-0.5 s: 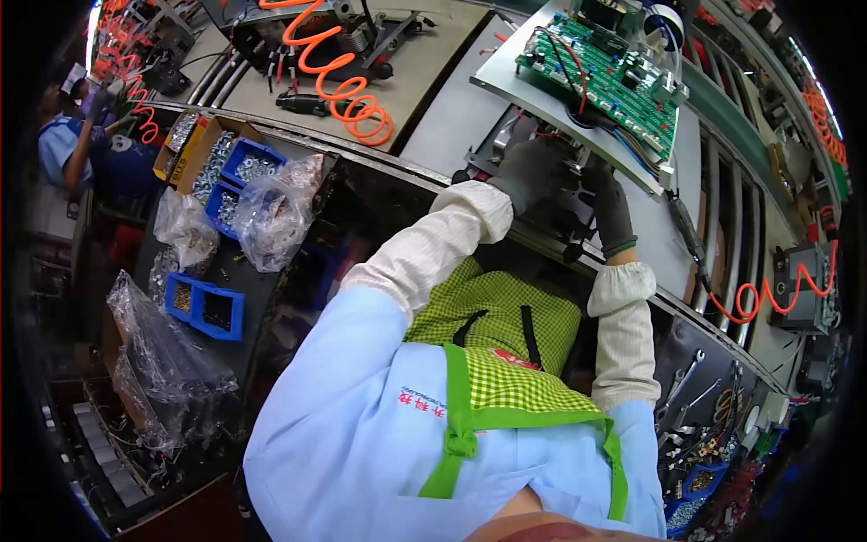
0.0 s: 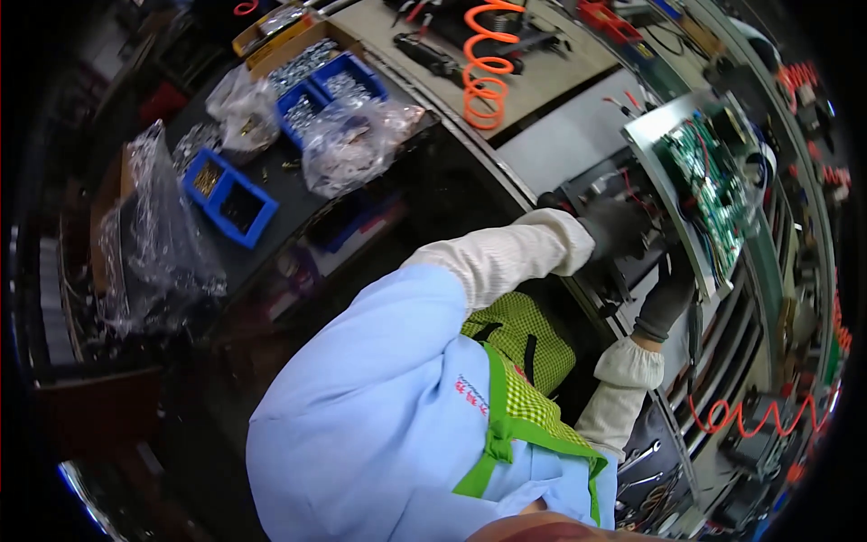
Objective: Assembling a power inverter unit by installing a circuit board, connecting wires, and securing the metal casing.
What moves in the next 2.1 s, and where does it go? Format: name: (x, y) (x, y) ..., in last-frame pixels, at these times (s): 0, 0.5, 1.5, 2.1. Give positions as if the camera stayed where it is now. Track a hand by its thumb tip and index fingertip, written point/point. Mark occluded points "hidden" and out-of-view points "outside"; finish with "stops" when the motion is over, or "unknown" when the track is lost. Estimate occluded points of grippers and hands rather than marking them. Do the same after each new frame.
small brass bolt: hidden hidden (460, 269) (490, 277)
left hand: (640, 249)/(653, 218) (315, 124)/(310, 118) (360, 175)/(353, 154) (364, 171)/(356, 155)
right hand: (677, 263)/(677, 240) (635, 281)/(629, 270) (468, 248)/(456, 259) (499, 257)/(488, 264)

